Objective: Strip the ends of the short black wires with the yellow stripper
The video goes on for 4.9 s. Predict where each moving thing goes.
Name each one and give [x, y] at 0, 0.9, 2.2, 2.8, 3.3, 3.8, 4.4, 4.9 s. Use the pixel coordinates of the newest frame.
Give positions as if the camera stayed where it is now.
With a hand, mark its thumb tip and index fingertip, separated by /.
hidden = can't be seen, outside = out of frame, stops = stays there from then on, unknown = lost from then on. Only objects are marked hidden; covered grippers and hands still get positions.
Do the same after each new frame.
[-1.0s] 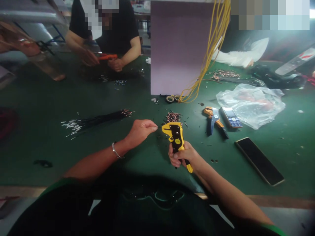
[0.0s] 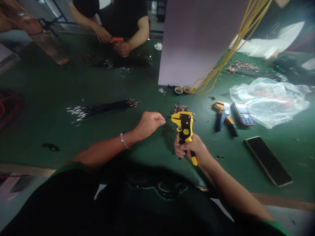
yellow and black wire stripper: [186, 132] [177, 143] [188, 132] [188, 133] [185, 134] [185, 136] [186, 137] [188, 137]
short black wire: [165, 120] [164, 119] [159, 113] [161, 113] [162, 115] [164, 116] [166, 119] [166, 119]
left hand: [164, 120]/[164, 123] [164, 120]/[163, 122] [157, 113]/[159, 117] [158, 114]/[161, 116] [160, 115]/[163, 119] [162, 117]/[164, 119] [164, 119]/[166, 121] [164, 120]/[166, 122]
right hand: [179, 151]/[178, 145] [174, 161]/[172, 153] [181, 148]/[179, 138] [182, 149]/[178, 141] [182, 152]/[176, 143] [182, 154]/[175, 144] [181, 153]/[175, 147] [181, 153]/[177, 147]

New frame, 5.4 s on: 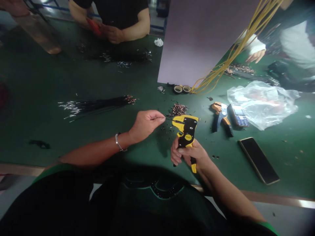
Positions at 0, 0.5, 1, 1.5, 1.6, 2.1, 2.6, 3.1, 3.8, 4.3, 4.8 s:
yellow and black wire stripper: [188, 138] [184, 140] [178, 137] [177, 133] [176, 136] [176, 136] [179, 129] [185, 133] [184, 133] [183, 133] [186, 134]
left hand: [164, 119]/[165, 121] [163, 117]/[165, 120] [162, 114]/[163, 116] [161, 113]/[162, 114] [161, 114]/[162, 115] [160, 114]/[160, 118] [160, 113]/[160, 115] [163, 116]/[163, 118] [162, 118]/[162, 121] [162, 118]/[160, 121] [162, 123]/[158, 126]
right hand: [179, 152]/[177, 148] [173, 152]/[175, 148] [173, 149]/[172, 145] [174, 147]/[172, 142] [174, 149]/[172, 144] [170, 148]/[170, 145] [172, 141]/[174, 137] [175, 146]/[176, 141] [177, 149]/[176, 144] [179, 149]/[178, 144] [182, 152]/[180, 146]

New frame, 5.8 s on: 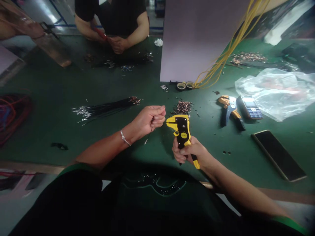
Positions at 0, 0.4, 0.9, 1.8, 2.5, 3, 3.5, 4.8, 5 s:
yellow and black wire stripper: [184, 136] [184, 143] [188, 132] [194, 135] [186, 121] [191, 110] [192, 111] [207, 106] [213, 102]
short black wire: [156, 123] [151, 116] [151, 114] [150, 115] [149, 115] [158, 120] [159, 118] [160, 116] [165, 116]
left hand: [166, 108]/[161, 115] [158, 100]/[153, 106] [160, 100]/[157, 109] [160, 100]/[156, 109] [161, 100]/[157, 108] [167, 109]/[168, 116] [163, 107]/[165, 112] [166, 112]/[165, 117] [169, 116]/[171, 119]
right hand: [181, 155]/[178, 148] [182, 164]/[179, 156] [181, 147]/[179, 138] [183, 150]/[181, 131] [180, 136]/[176, 125] [183, 125]/[179, 114] [186, 124]/[180, 114] [196, 118]/[193, 108] [203, 114]/[200, 104]

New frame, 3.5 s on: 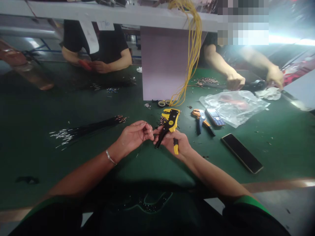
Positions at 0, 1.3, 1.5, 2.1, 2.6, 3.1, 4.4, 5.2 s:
yellow and black wire stripper: [170, 125] [180, 121] [184, 118] [174, 123] [166, 129] [173, 128] [173, 135] [171, 134]
short black wire: [144, 134] [145, 132] [150, 131] [144, 124] [142, 125] [139, 125] [148, 133] [156, 139]
left hand: [146, 125]/[148, 128] [150, 128]/[150, 132] [153, 131]/[155, 134] [145, 123]/[147, 126] [142, 126]/[145, 129] [140, 126]/[142, 131] [146, 134]/[149, 138] [150, 141]/[158, 142]
right hand: [167, 137]/[161, 129] [174, 131]/[170, 123] [179, 127]/[175, 120] [168, 136]/[164, 125] [160, 142]/[156, 131] [166, 139]/[163, 128] [165, 147]/[162, 135] [169, 143]/[166, 133]

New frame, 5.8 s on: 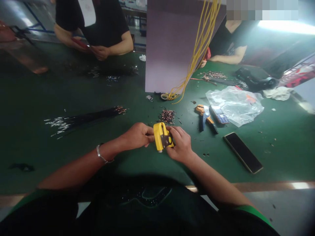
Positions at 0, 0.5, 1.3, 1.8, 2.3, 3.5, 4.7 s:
yellow and black wire stripper: [163, 138] [162, 138] [164, 136] [165, 135] [162, 137] [162, 137] [162, 131]
short black wire: [152, 134] [150, 128] [153, 134] [154, 133] [151, 134] [150, 136] [155, 133]
left hand: [153, 139]/[150, 146] [155, 131]/[158, 135] [157, 137]/[156, 145] [156, 136]/[153, 145] [162, 140]/[160, 141] [161, 143]/[161, 143] [157, 136]/[157, 136]
right hand: [167, 142]/[164, 129] [166, 143]/[163, 127] [168, 142]/[165, 127] [168, 142]/[167, 128] [166, 143]/[164, 130] [165, 144]/[166, 142] [160, 141]/[165, 142]

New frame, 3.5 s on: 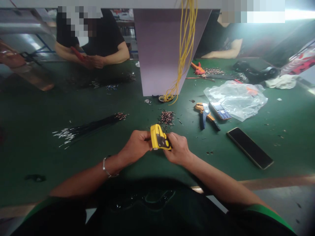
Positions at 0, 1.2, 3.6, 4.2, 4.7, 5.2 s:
yellow and black wire stripper: [161, 139] [161, 133] [153, 157] [153, 157] [159, 144] [163, 130]
short black wire: [149, 139] [154, 135] [144, 121] [141, 118] [139, 117] [144, 121]
bunch of long yellow wires: [186, 45] [186, 45] hidden [224, 39] stops
left hand: [160, 145]/[160, 145] [156, 139]/[156, 139] [143, 122]/[146, 123] [142, 118]/[143, 120] [138, 121]/[141, 116] [143, 122]/[146, 121]

